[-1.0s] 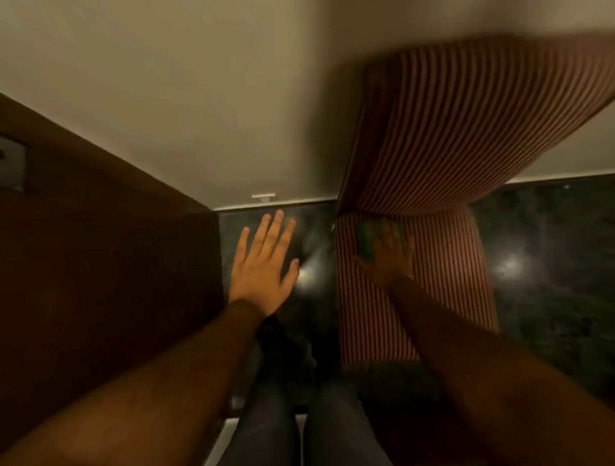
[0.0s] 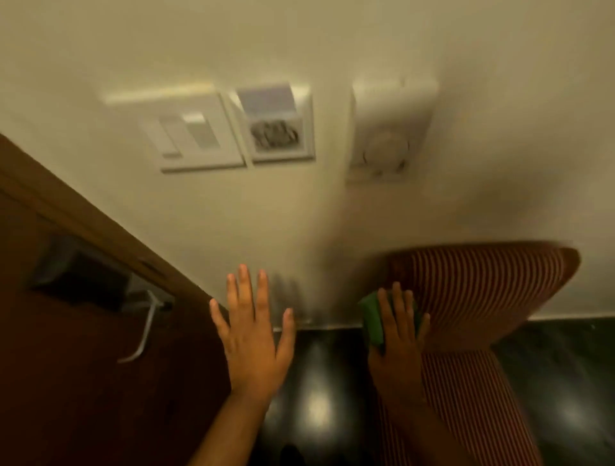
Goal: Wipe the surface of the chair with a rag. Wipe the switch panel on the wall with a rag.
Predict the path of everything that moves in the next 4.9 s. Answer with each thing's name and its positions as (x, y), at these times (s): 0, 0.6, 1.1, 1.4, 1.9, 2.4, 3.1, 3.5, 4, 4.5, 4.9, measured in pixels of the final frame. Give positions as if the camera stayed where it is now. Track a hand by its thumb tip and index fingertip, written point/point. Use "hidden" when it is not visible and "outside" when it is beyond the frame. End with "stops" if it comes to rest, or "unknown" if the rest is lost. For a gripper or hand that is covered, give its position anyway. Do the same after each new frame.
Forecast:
green rag: (386, 315) (280, 162) (266, 163) (290, 165) (300, 168) (291, 162) (227, 168) (226, 159) (221, 160) (234, 166) (233, 180)
left hand: (284, 309)/(253, 270) outside outside outside outside outside outside outside outside outside outside
right hand: (375, 345)/(387, 290) (269, 186)/(259, 121) (245, 176)/(253, 118) (282, 175)/(313, 120) (301, 181)/(332, 128) (284, 174)/(320, 121) (221, 184)/(220, 119) (212, 169)/(220, 105) (203, 172)/(211, 108) (221, 181)/(228, 117) (222, 204)/(224, 123)

